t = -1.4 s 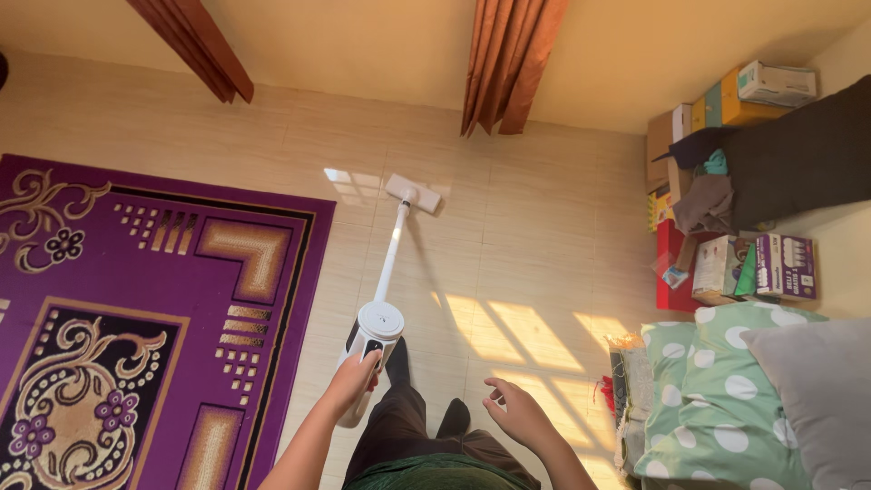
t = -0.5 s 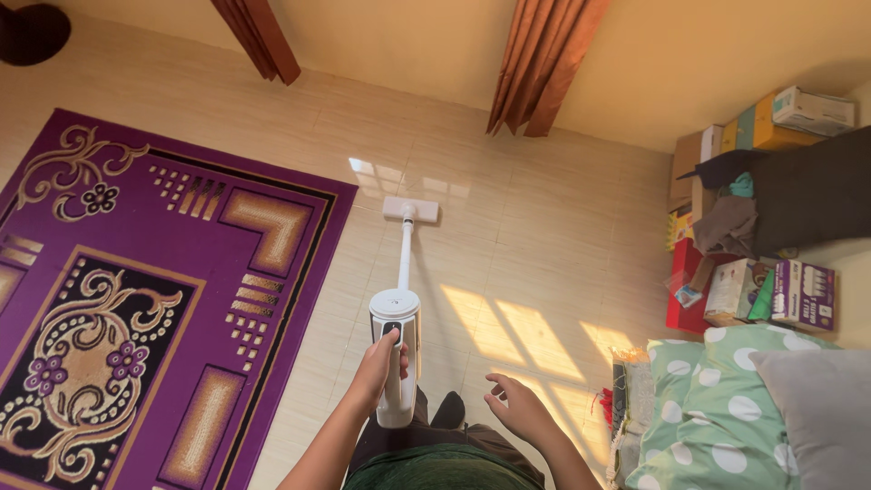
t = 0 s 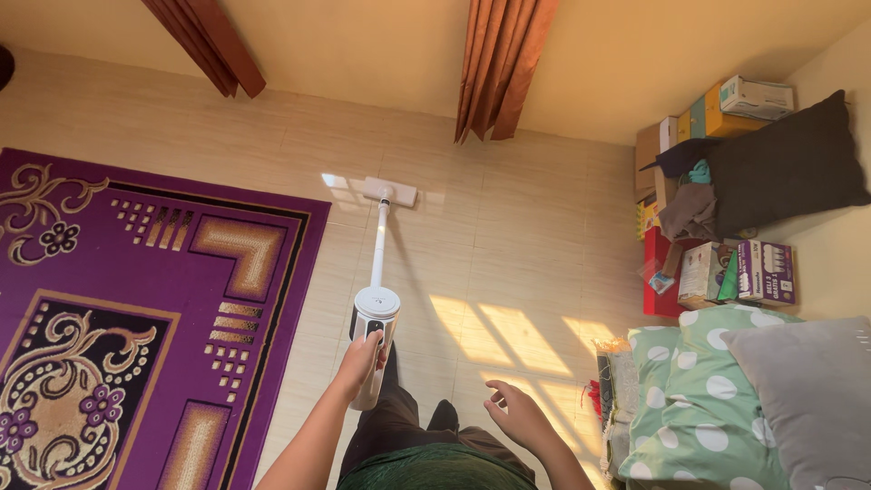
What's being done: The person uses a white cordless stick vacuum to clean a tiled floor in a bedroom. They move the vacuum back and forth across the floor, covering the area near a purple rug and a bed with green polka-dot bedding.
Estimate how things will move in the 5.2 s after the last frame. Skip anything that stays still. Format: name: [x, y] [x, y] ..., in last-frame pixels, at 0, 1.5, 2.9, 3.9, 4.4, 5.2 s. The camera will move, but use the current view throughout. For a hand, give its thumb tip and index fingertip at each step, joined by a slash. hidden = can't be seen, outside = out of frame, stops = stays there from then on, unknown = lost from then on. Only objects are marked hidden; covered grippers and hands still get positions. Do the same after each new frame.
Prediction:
white cordless stick vacuum: [377, 291] [345, 228] [294, 205] [337, 152] [280, 225] [283, 197]
left hand: [380, 331]/[385, 348] [345, 256]/[355, 268] [290, 237]/[297, 256] [333, 182]/[339, 195] [266, 262]/[270, 279] [275, 227]/[283, 247]
right hand: [485, 403]/[488, 386] [445, 347]/[450, 334] [360, 301]/[369, 288] [410, 239]/[417, 231] [362, 287]/[369, 276] [358, 286]/[366, 274]

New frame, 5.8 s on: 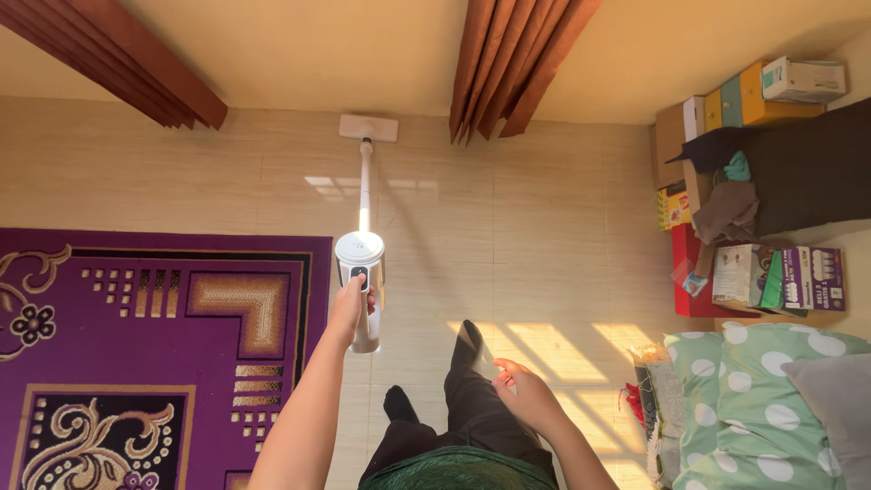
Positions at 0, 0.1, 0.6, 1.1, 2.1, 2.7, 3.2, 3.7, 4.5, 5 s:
white cordless stick vacuum: [361, 240] [364, 239] [355, 333] [313, 461] [374, 324] [358, 346] [304, 460] [296, 484] [400, 311] [383, 354]
left hand: [361, 277]/[371, 291] [366, 277]/[375, 291] [357, 380]/[365, 396] outside [372, 368]/[380, 384] [350, 390]/[361, 406] outside outside [399, 353]/[409, 371] [377, 401]/[387, 420]
right hand: [495, 383]/[494, 363] [498, 378]/[498, 358] [481, 436]/[481, 411] outside/[448, 484] [493, 472]/[494, 446] [477, 440]/[476, 414] outside/[435, 474] outside/[435, 479] [502, 430]/[500, 405] [490, 444]/[488, 417]

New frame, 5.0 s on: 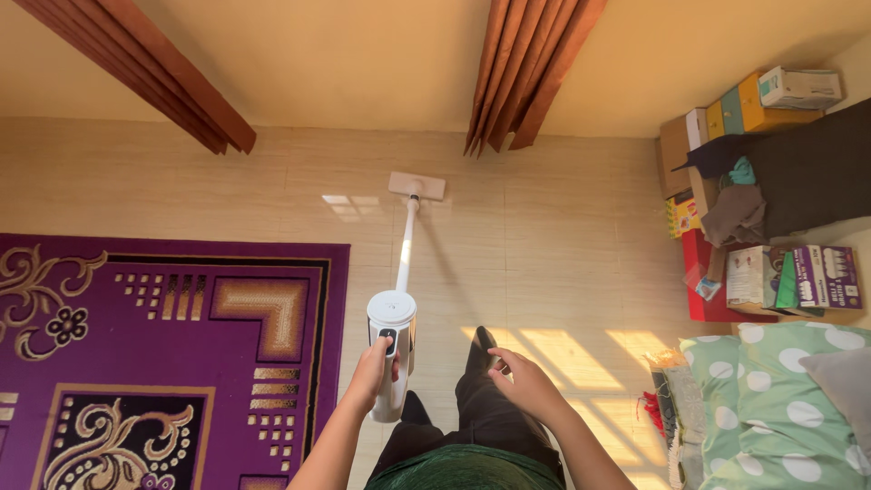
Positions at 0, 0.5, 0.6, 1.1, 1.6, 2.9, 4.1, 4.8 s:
white cordless stick vacuum: [393, 298] [354, 391] [345, 405] [355, 397] [404, 301] [367, 351] [380, 339] [500, 341]
left hand: [388, 339]/[396, 358] [342, 440]/[348, 464] [332, 456]/[338, 480] [342, 439]/[349, 466] [401, 339]/[409, 358] [357, 403]/[363, 421] [382, 388]/[394, 400] [531, 404]/[529, 405]
right hand: [490, 372]/[489, 353] [468, 444]/[468, 418] [469, 449]/[469, 423] [483, 447]/[482, 421] [520, 412]/[518, 391] [480, 409]/[481, 387] [378, 436]/[401, 387] [510, 406]/[515, 382]

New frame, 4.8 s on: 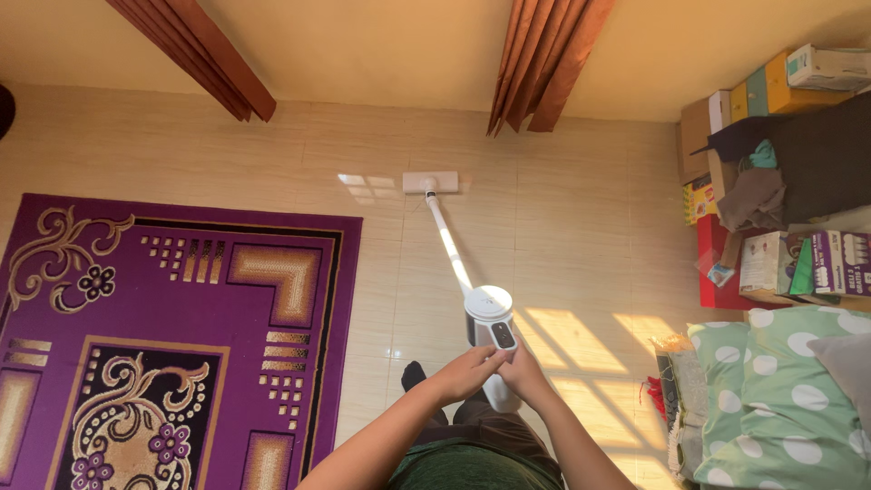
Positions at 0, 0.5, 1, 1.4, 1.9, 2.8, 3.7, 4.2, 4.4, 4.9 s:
white cordless stick vacuum: [483, 297] [584, 348] [628, 354] [603, 339] [514, 295] [551, 338] [605, 355] [555, 266] [539, 229] [527, 234]
left hand: [504, 350]/[505, 356] [499, 365]/[493, 369] [521, 366]/[514, 363] [498, 364]/[495, 360] [474, 336]/[467, 319] [522, 374]/[505, 350] [546, 358]/[545, 349] [470, 324]/[474, 322] [444, 306]/[449, 306] [445, 291]/[449, 293]
right hand: [490, 359]/[497, 339] [623, 414]/[609, 379] [664, 413]/[664, 385] [625, 395]/[611, 367] [527, 348]/[514, 331] [566, 398]/[555, 383] [621, 414]/[631, 413] [559, 316]/[569, 317] [537, 275]/[550, 274] [523, 285]/[534, 280]

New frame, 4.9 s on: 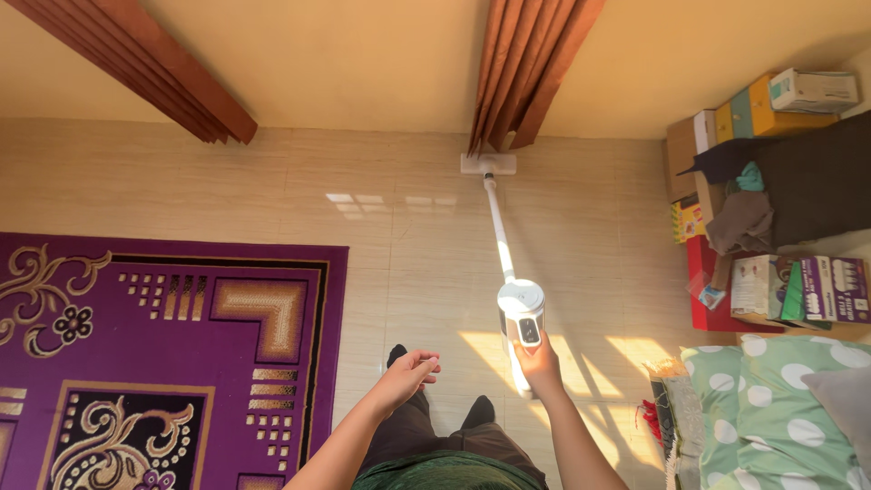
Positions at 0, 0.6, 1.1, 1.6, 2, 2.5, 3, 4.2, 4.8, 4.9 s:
white cordless stick vacuum: [517, 287] [608, 417] [655, 445] [587, 404] [509, 382] [504, 381] [596, 430] [502, 377] [478, 373] [497, 387]
left hand: [432, 360]/[438, 357] [514, 411]/[509, 405] [530, 438]/[524, 428] [485, 437]/[484, 428] [467, 426]/[463, 408] [477, 427]/[474, 403] [553, 476]/[548, 452] [461, 407]/[461, 385] [455, 407]/[449, 385] [474, 421]/[468, 398]
right hand: [515, 342]/[526, 335] outside/[643, 478] outside/[662, 486] [608, 464]/[595, 446] [534, 438]/[531, 420] [527, 440]/[518, 419] outside/[603, 482] [502, 441]/[500, 425] [493, 440]/[489, 415] [517, 455]/[510, 429]

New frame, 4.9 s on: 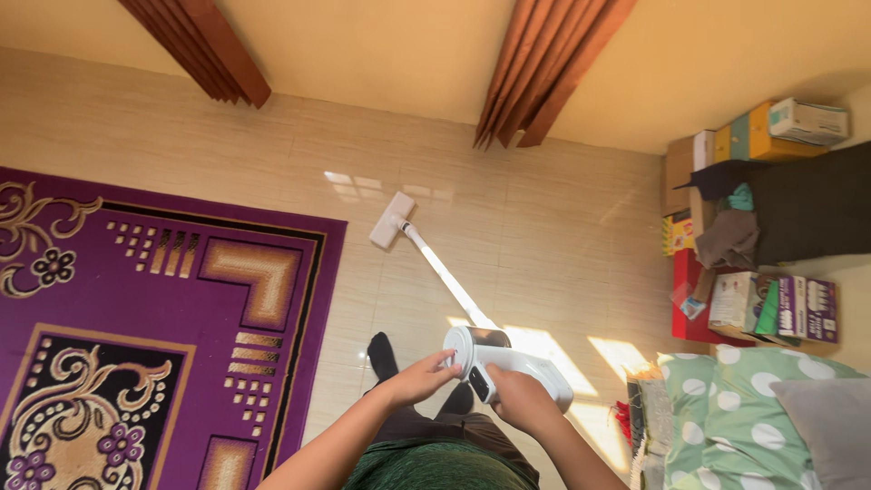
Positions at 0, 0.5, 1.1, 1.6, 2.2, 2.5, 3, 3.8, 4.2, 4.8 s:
white cordless stick vacuum: [485, 340] [583, 403] [570, 385] [450, 305] [381, 268] [392, 244] [398, 183] [367, 220] [325, 257] [347, 215]
left hand: [460, 367]/[455, 351] [549, 425]/[541, 408] [550, 425]/[544, 402] [449, 367]/[450, 358] [394, 326]/[408, 325] [402, 304]/[415, 300] [410, 232]/[412, 229] [370, 270]/[367, 276] [318, 312]/[316, 314] [340, 261]/[334, 271]
right hand: [497, 403]/[493, 379] [594, 473]/[589, 449] [581, 455]/[580, 429] [452, 373]/[462, 349] [383, 344]/[390, 317] [384, 320]/[402, 286] [465, 273]/[484, 249] [442, 311]/[451, 292] [408, 338]/[416, 319] [430, 320]/[437, 304]

